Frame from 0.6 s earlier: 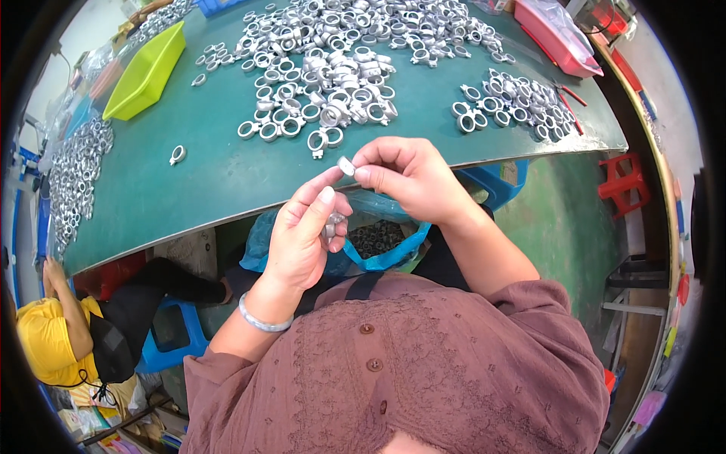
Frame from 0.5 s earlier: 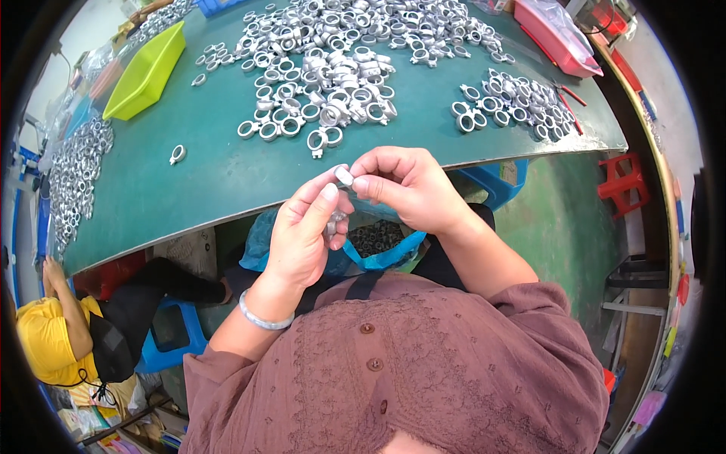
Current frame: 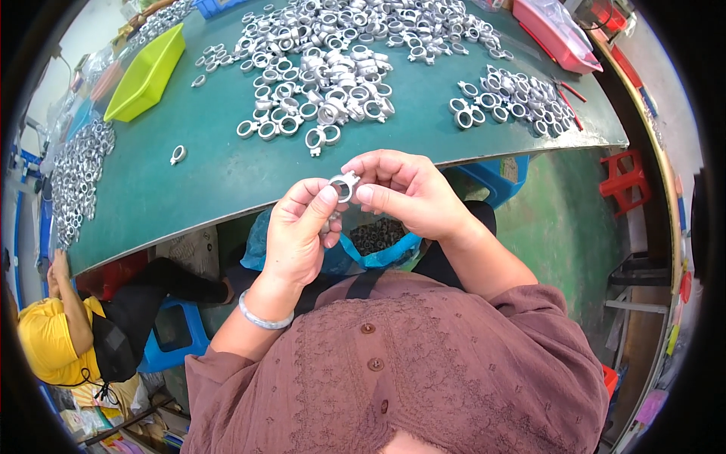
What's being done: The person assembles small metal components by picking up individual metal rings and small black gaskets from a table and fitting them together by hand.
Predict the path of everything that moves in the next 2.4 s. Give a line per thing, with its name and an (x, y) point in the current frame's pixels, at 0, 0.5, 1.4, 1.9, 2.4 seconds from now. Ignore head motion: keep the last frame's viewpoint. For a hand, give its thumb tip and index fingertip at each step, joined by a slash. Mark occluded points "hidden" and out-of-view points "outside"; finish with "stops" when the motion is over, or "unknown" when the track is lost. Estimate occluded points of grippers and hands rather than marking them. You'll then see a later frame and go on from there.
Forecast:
left hand: (327, 189)/(332, 189) (325, 189)/(338, 194) (330, 193)/(350, 196) (320, 189)/(347, 191) (354, 215)/(327, 177)
right hand: (362, 188)/(350, 179) (364, 181)/(353, 178) (364, 174)/(350, 172) (361, 174)/(351, 175) (367, 190)/(353, 176)

